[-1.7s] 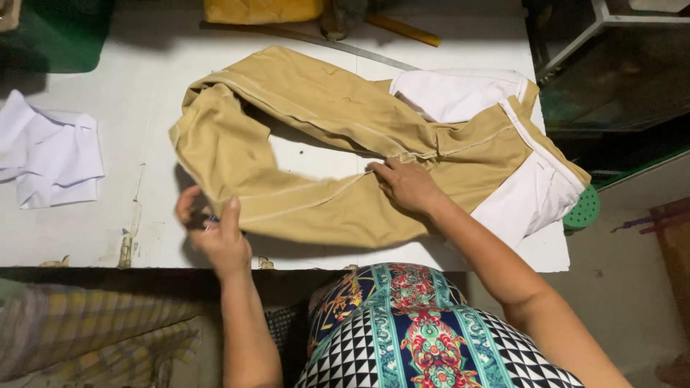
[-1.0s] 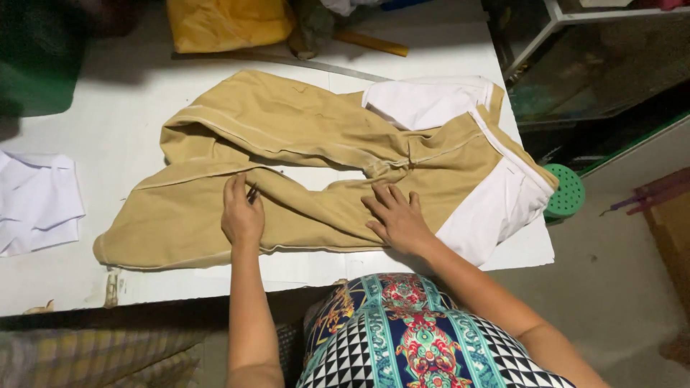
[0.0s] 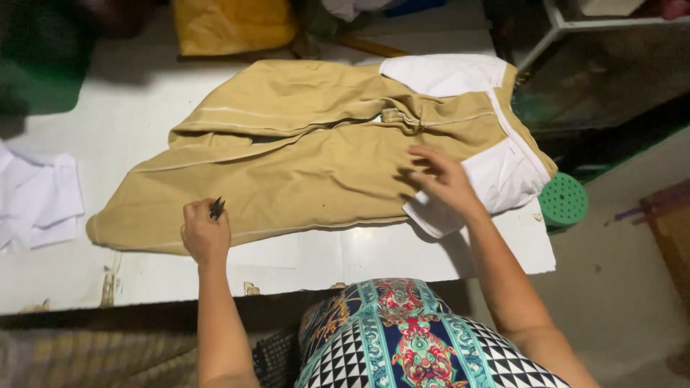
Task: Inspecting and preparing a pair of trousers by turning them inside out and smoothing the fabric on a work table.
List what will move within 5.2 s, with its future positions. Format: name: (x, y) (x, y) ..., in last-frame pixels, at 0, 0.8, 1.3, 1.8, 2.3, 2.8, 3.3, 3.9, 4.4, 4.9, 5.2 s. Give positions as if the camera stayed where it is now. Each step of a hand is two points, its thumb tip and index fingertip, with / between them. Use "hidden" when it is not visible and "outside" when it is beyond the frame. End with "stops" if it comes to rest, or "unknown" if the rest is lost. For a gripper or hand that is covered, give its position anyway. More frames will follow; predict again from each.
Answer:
khaki trousers with white pockets: (345, 145) (322, 135) (288, 136) (315, 166) (323, 137) (319, 154) (302, 149) (313, 158) (310, 164) (311, 168) (308, 176)
small dark thread snips: (217, 208) (86, 240) (29, 207) (56, 232) (40, 166) (84, 222) outside (127, 192) (226, 221) (225, 166) (241, 183)
left hand: (220, 210)/(212, 204) (110, 229)/(71, 227) (67, 194)/(26, 193) (78, 213)/(66, 218) (11, 134)/(16, 125) (73, 197)/(82, 212) (41, 198)/(14, 197) (132, 188)/(132, 185) (228, 226)/(222, 217) (230, 179)/(226, 159) (242, 188)/(244, 180)
right hand: (415, 173)/(415, 147) (512, 181)/(534, 170) (572, 86)/(600, 87) (522, 229)/(537, 241) (563, 110)/(590, 104) (507, 230)/(540, 225) (500, 196)/(526, 182) (389, 227)/(402, 202) (395, 245)/(405, 235) (398, 180)/(403, 151) (356, 188)/(360, 159)

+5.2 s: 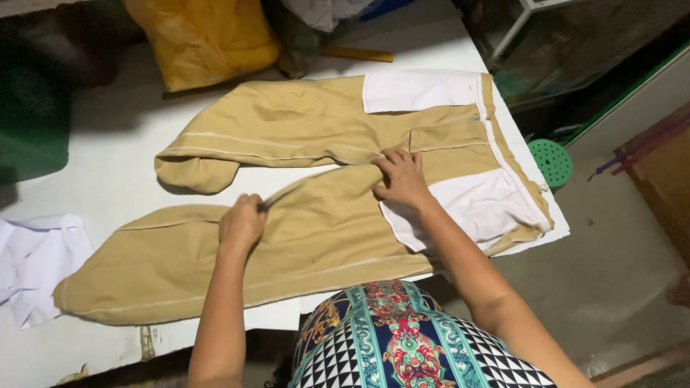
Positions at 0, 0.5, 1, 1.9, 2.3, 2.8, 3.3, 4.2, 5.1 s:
khaki trousers with white pockets: (334, 189) (333, 208) (320, 206) (327, 215) (323, 215) (311, 217) stops
small dark thread snips: (260, 207) (124, 217) (90, 199) (222, 142) (223, 126) (351, 151) hidden hidden hidden
left hand: (262, 212)/(262, 204) (161, 222)/(131, 204) (120, 206)/(112, 191) (229, 147)/(218, 132) (221, 125)/(222, 127) (354, 159)/(349, 148) (308, 139)/(310, 139) (313, 164)/(315, 162) (17, 293)/(11, 285)
right hand: (374, 190)/(373, 162) (376, 213)/(376, 195) (347, 225)/(347, 192) (350, 232)/(351, 208) (349, 233)/(347, 208) (348, 235)/(347, 208) (348, 235)/(347, 207) (346, 234)/(347, 208) (332, 201)/(327, 189)

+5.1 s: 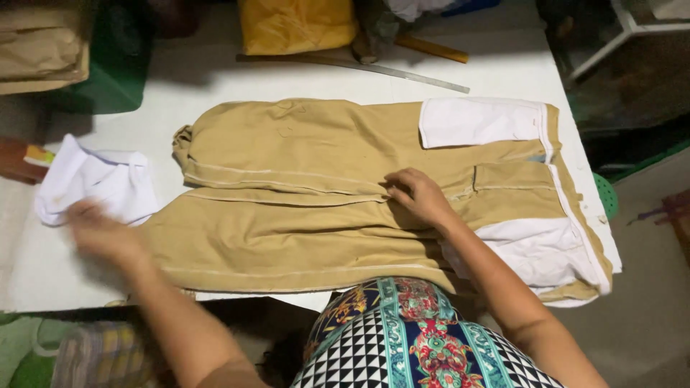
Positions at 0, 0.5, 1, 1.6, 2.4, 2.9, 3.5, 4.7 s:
small dark thread snips: hidden (65, 331) (201, 200) (299, 105) (297, 131) (393, 188) (313, 133) (423, 213)
left hand: (92, 217)/(88, 208) (66, 314)/(64, 311) (245, 121)/(247, 113) (296, 105)/(295, 107) (290, 136)/(292, 138) (411, 200)/(411, 197) (320, 144)/(318, 137) (434, 220)/(432, 216)
right hand: (388, 189)/(384, 177) (357, 130)/(359, 128) (373, 220)/(373, 220) (378, 227)/(380, 226) (384, 222)/(384, 221) (411, 205)/(417, 204) (428, 230)/(432, 228) (430, 222)/(435, 210)

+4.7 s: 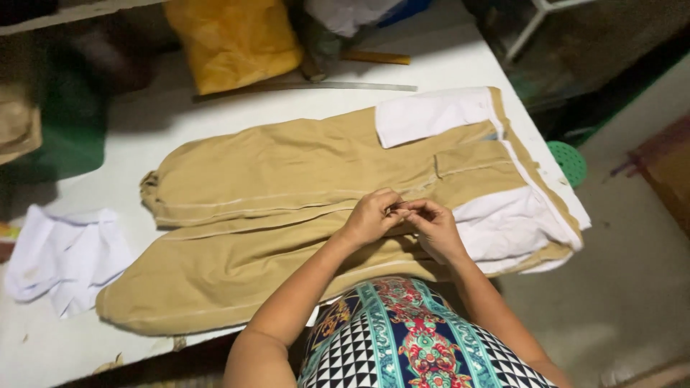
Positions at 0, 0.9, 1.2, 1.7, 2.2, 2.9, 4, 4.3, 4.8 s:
khaki trousers with white pockets: (343, 205) (343, 205) (347, 207) (353, 207) (347, 201) (370, 209) (402, 176) (428, 170) (410, 177)
small dark thread snips: (392, 208) (242, 178) (191, 168) (140, 198) (83, 187) (284, 184) (359, 166) (412, 188) (407, 230)
left hand: (404, 213)/(401, 209) (407, 203)/(412, 191) (206, 165)/(197, 155) (161, 190)/(152, 202) (104, 162)/(107, 171) (303, 171)/(308, 175) (382, 173)/(378, 171) (432, 205)/(427, 203) (418, 244)/(416, 243)
right hand: (401, 215)/(404, 203) (559, 248)/(577, 229) (505, 148)/(520, 129) (477, 116)/(482, 125) (542, 149)/(550, 142) (349, 167)/(345, 150) (383, 185)/(379, 175) (423, 178)/(420, 165) (418, 207)/(415, 189)

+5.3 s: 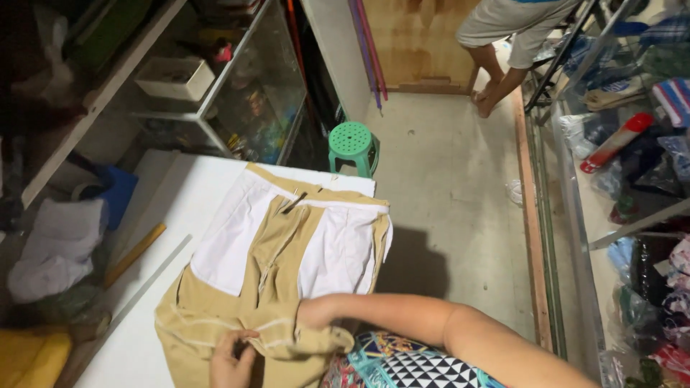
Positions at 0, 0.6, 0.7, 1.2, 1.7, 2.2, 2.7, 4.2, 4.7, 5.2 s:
khaki trousers with white pockets: (264, 296) (267, 316) (265, 321) (254, 343) (258, 348) (243, 358) hidden (278, 309) (61, 254) (204, 370)
small dark thread snips: (238, 348) (190, 342) (187, 341) (160, 361) (265, 324) hidden hidden hidden hidden outside
left hand: (252, 345)/(252, 335) (201, 330)/(196, 328) (201, 327)/(197, 326) (179, 352)/(162, 345) (281, 322)/(265, 314) (242, 354)/(216, 353) unknown
right hand: (301, 314)/(280, 306) (323, 254)/(304, 241) (316, 261)/(299, 250) (289, 222)/(287, 222) (276, 265)/(271, 266) outside (264, 215)/(253, 202) (303, 200)/(293, 183) (184, 82)/(174, 60) (347, 205)/(337, 196)

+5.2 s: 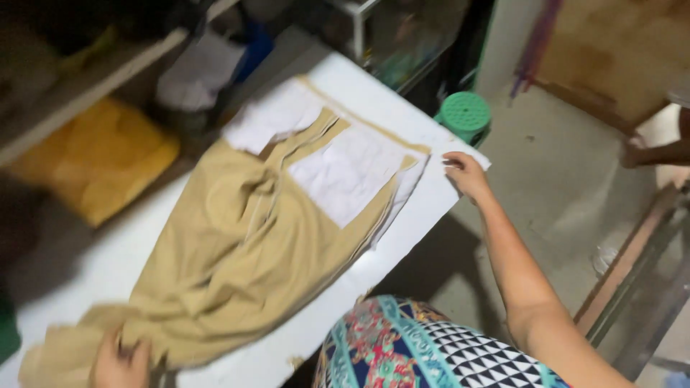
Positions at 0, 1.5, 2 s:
small dark thread snips: (125, 350) (618, 228) outside
left hand: (146, 342)/(121, 324) (632, 235)/(617, 230) outside
right hand: (447, 170)/(443, 157) (643, 266)/(645, 255) outside

